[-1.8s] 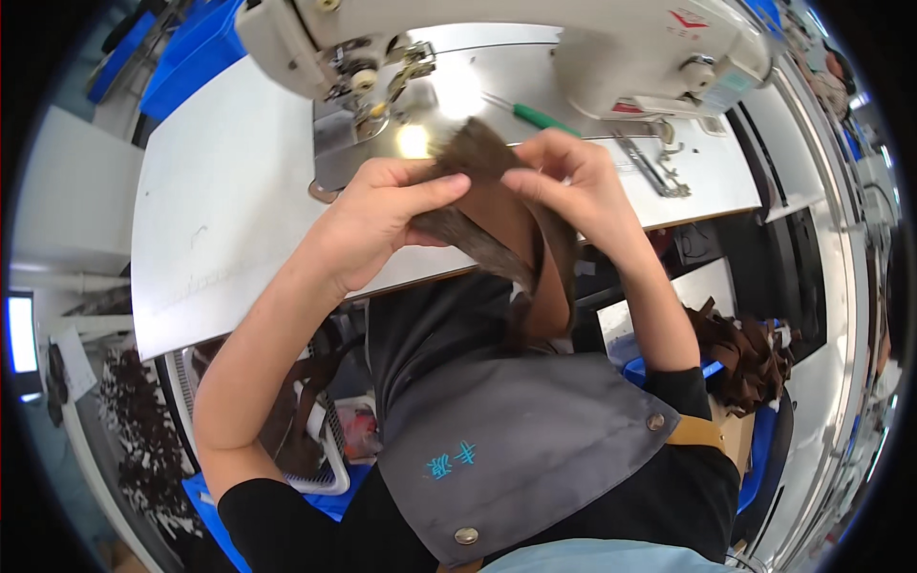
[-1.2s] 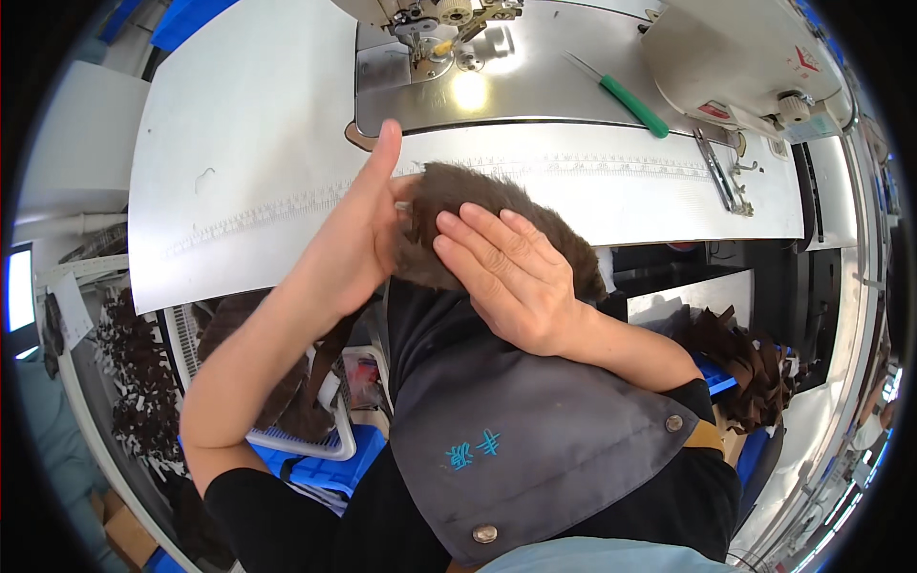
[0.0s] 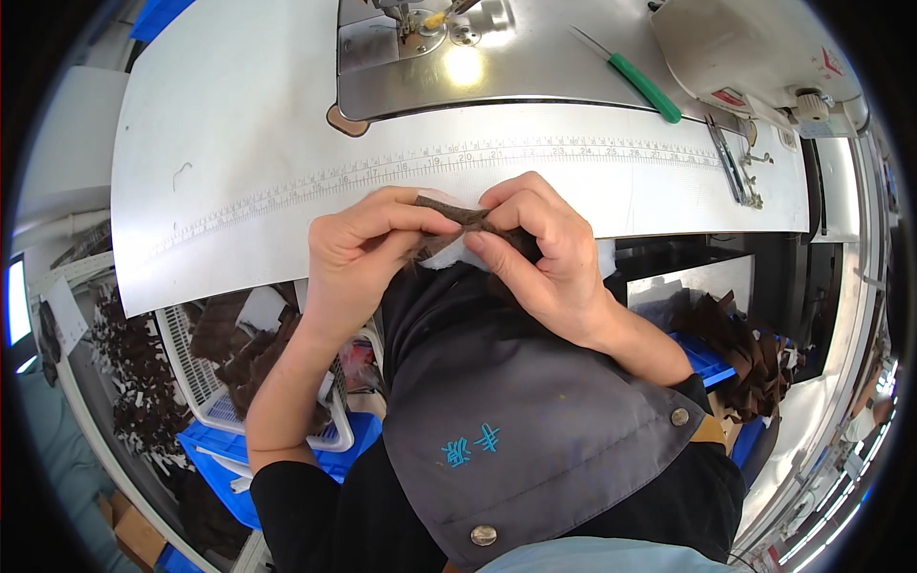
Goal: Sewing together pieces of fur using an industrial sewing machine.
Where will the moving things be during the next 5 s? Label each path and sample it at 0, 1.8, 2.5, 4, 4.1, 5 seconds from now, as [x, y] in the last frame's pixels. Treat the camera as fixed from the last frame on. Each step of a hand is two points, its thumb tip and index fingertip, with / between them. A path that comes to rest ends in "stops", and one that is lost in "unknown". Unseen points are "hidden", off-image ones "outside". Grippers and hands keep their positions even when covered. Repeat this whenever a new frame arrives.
brown fur piece with white backing and brown ribbon: [480, 241] [467, 255] [411, 187] [417, 167] [415, 168] [409, 165]
left hand: [421, 233]/[444, 210] [429, 244]/[411, 209] [403, 66]/[409, 60] [365, 72]/[391, 47] [368, 67]/[392, 46] [374, 57]/[391, 42]
right hand: [473, 243]/[497, 232] [476, 255]/[475, 235] [438, 115]/[411, 102] [432, 83]/[424, 74] [433, 78]/[425, 72] [433, 74]/[428, 69]

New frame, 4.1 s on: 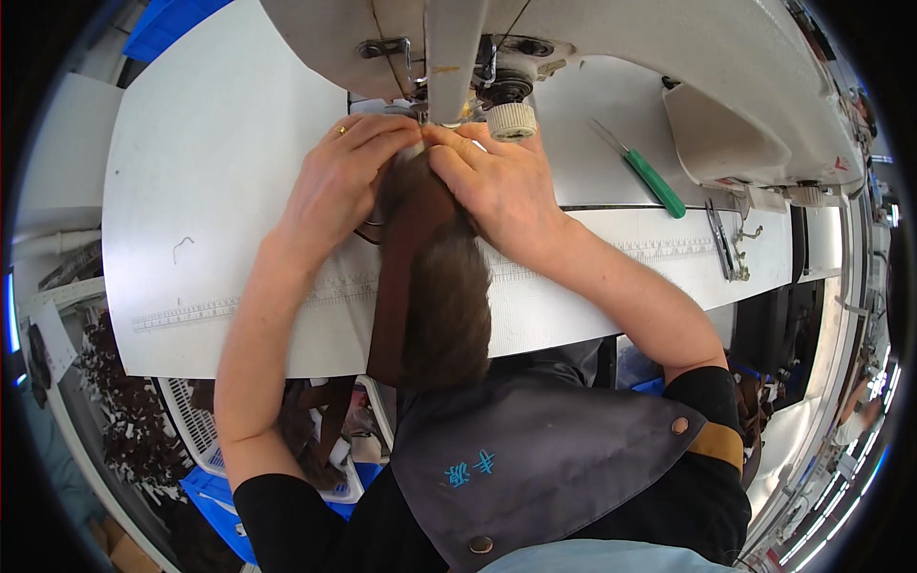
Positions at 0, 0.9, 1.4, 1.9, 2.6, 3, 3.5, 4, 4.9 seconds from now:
brown fur piece with white backing and brown ribbon: [434, 272] [428, 267] [426, 268] [427, 284] [446, 396] [442, 372] [435, 347] [432, 326] [444, 290]
green-handled screwdriver: [642, 169] [642, 169] [642, 169] [642, 169] [642, 169] [642, 169] [642, 169] [642, 169] [466, 221]
left hand: [383, 154]/[409, 133] [389, 142]/[408, 127] [386, 138]/[405, 123] [408, 299]/[417, 270] [437, 428]/[446, 421] [464, 430]/[474, 414] [459, 419]/[431, 439] [427, 228]/[415, 175] [426, 237]/[431, 187]
right hand: [452, 173]/[444, 167] [452, 170]/[448, 165] [455, 160]/[455, 158] [461, 167]/[450, 203] [496, 199]/[473, 227] [406, 204]/[401, 210] [431, 373]/[412, 371] [439, 382]/[425, 366] [474, 263]/[486, 209]

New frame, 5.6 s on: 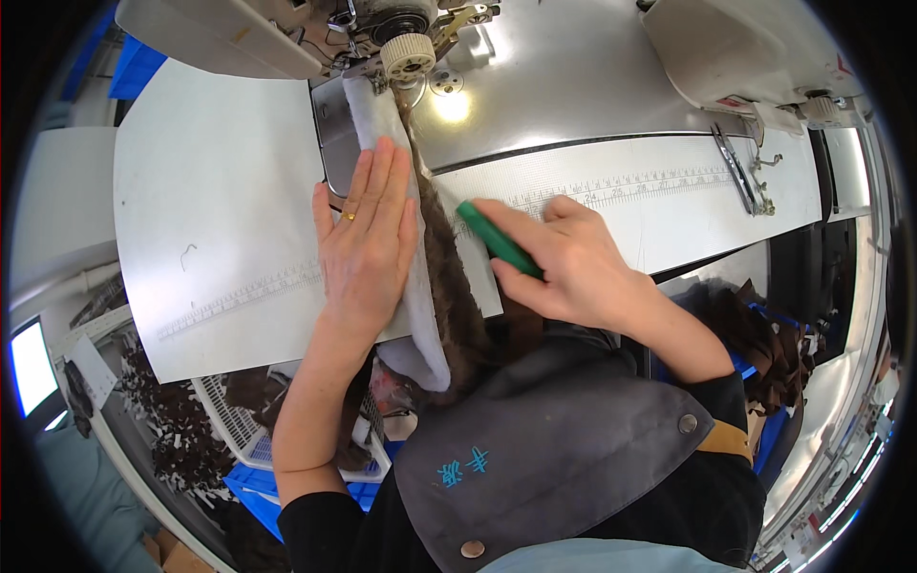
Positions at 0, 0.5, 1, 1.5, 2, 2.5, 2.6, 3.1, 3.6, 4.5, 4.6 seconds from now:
brown fur piece with white backing and brown ribbon: [430, 251] [430, 248] [431, 245] [432, 242] [422, 240] [424, 241] [426, 242] [431, 239] [418, 233] [414, 244] [417, 245]
green-handled screwdriver: [483, 229] [444, 151] [440, 157] [468, 208] [462, 214] [458, 258] [504, 263] [462, 264] [447, 217] [494, 248] [488, 256]
right hand: [502, 251]/[486, 195] [457, 191]/[451, 138] [462, 189]/[455, 136] [504, 235]/[470, 184] [474, 250]/[468, 185] [497, 287]/[465, 228] [529, 284]/[500, 225] [502, 287]/[466, 231] [487, 242]/[449, 189] [528, 274]/[504, 233] [523, 284]/[493, 243]

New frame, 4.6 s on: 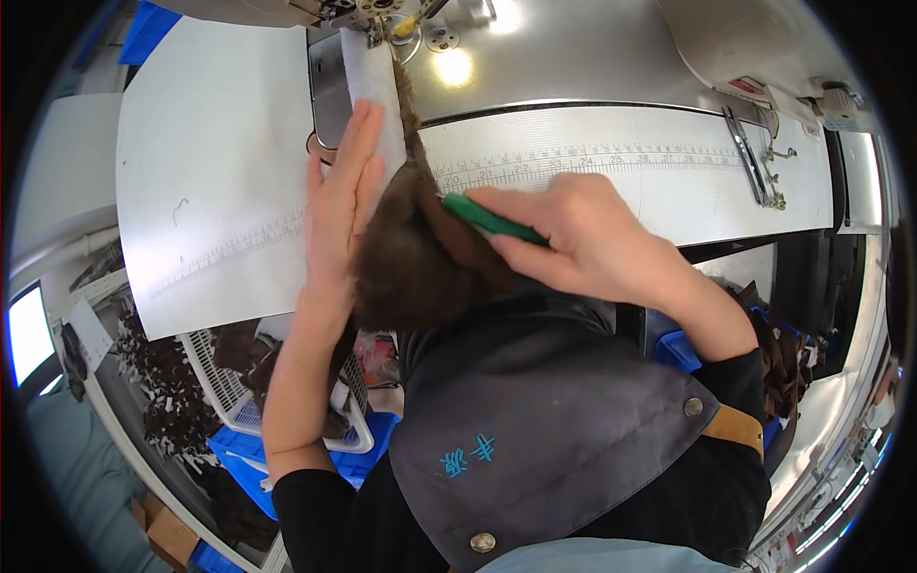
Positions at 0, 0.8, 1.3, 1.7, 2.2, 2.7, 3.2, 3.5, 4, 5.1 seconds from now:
brown fur piece with white backing and brown ribbon: [401, 201] [408, 206] [403, 194] [408, 199] [415, 194] [406, 186] [400, 192] [398, 207] [377, 228] [388, 221]
green-handled screwdriver: [474, 215] [448, 162] [423, 146] [495, 222] [451, 230] [448, 181] [524, 123] [441, 382] [464, 101] [436, 242]
left hand: [387, 160]/[382, 111] [394, 172]/[396, 139] [398, 148]/[392, 96] [399, 154]/[396, 107] [401, 167]/[403, 122] [391, 121]/[397, 81] [382, 231]/[368, 181] [396, 259]/[399, 248] [382, 301]/[389, 289] [400, 148]/[391, 102]
right hand: [510, 246]/[479, 200] [463, 207]/[458, 129] [441, 183]/[429, 120] [513, 256]/[488, 190] [483, 253]/[450, 189] [471, 198]/[443, 145] [498, 166]/[496, 149] [463, 351]/[474, 344] [411, 125]/[417, 149] [403, 285]/[396, 290]

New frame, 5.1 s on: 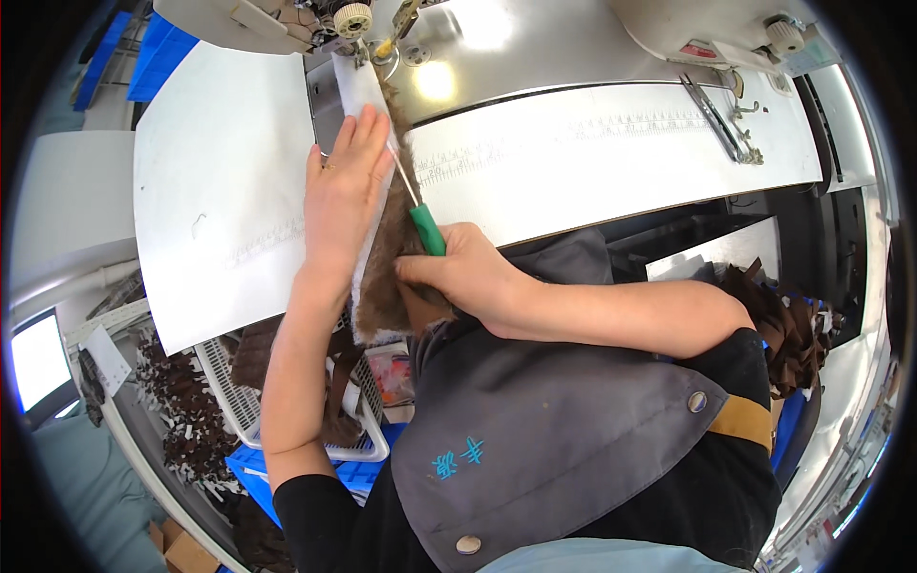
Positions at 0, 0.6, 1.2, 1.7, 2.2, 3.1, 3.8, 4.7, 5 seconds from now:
brown fur piece with white backing and brown ribbon: [384, 215] [405, 206] [406, 207] [407, 205] [409, 201] [388, 173] [394, 171] [394, 152] [383, 139]
green-handled screwdriver: [427, 229] [495, 136] [409, 149] [443, 133] [444, 214] [415, 154] [471, 217] [436, 177] [476, 149]
left hand: [391, 153]/[381, 116] [393, 169]/[387, 131] [392, 174]/[388, 129] [388, 175]/[390, 131] [393, 183]/[394, 145] [378, 131]/[376, 95] [390, 165]/[384, 124] [383, 143]/[383, 110] [375, 116]/[374, 86]
right hand: [400, 269]/[395, 276] [519, 167]/[506, 121] [429, 177]/[421, 129] [457, 162]/[446, 117] [474, 235]/[446, 192] [428, 187]/[420, 137] [501, 244]/[465, 193] [461, 202]/[430, 160] [493, 170]/[478, 140]

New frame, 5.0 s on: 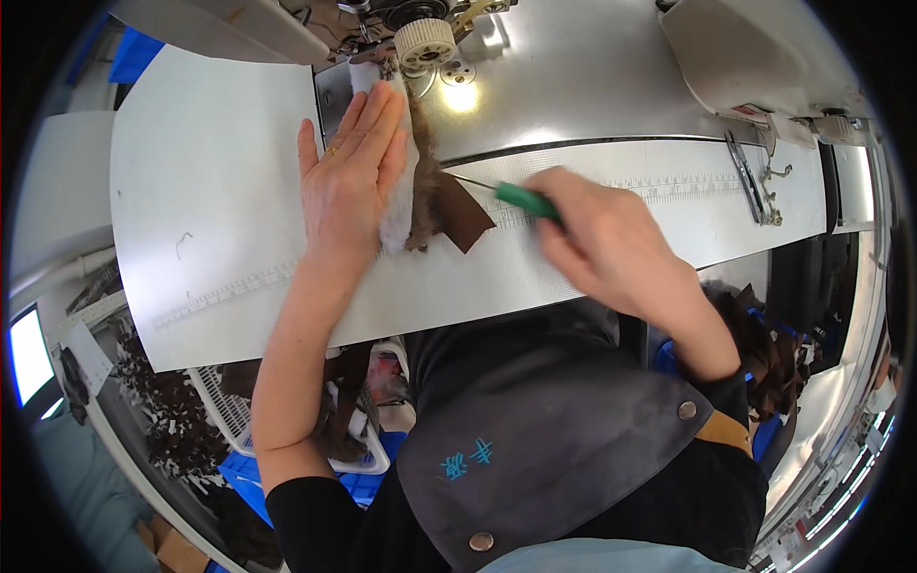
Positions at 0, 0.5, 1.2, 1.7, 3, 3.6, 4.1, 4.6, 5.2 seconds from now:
brown fur piece with white backing and brown ribbon: [408, 165] [407, 166] [410, 163] [412, 162] [414, 154] [395, 126] [397, 132] [398, 129] [395, 122]
green-handled screwdriver: [523, 199] [424, 317] [524, 186] [443, 166] [470, 239] [470, 208] [480, 274] [455, 232] [515, 190]
left hand: [399, 135]/[401, 98] [385, 151]/[394, 114] unknown
right hand: [539, 225]/[528, 190] [448, 293]/[451, 286] [533, 222]/[530, 168] [457, 208]/[456, 153] [502, 263]/[472, 216] [486, 250]/[478, 189] [511, 284]/[486, 234] [488, 255]/[461, 205] [550, 216]/[531, 176]

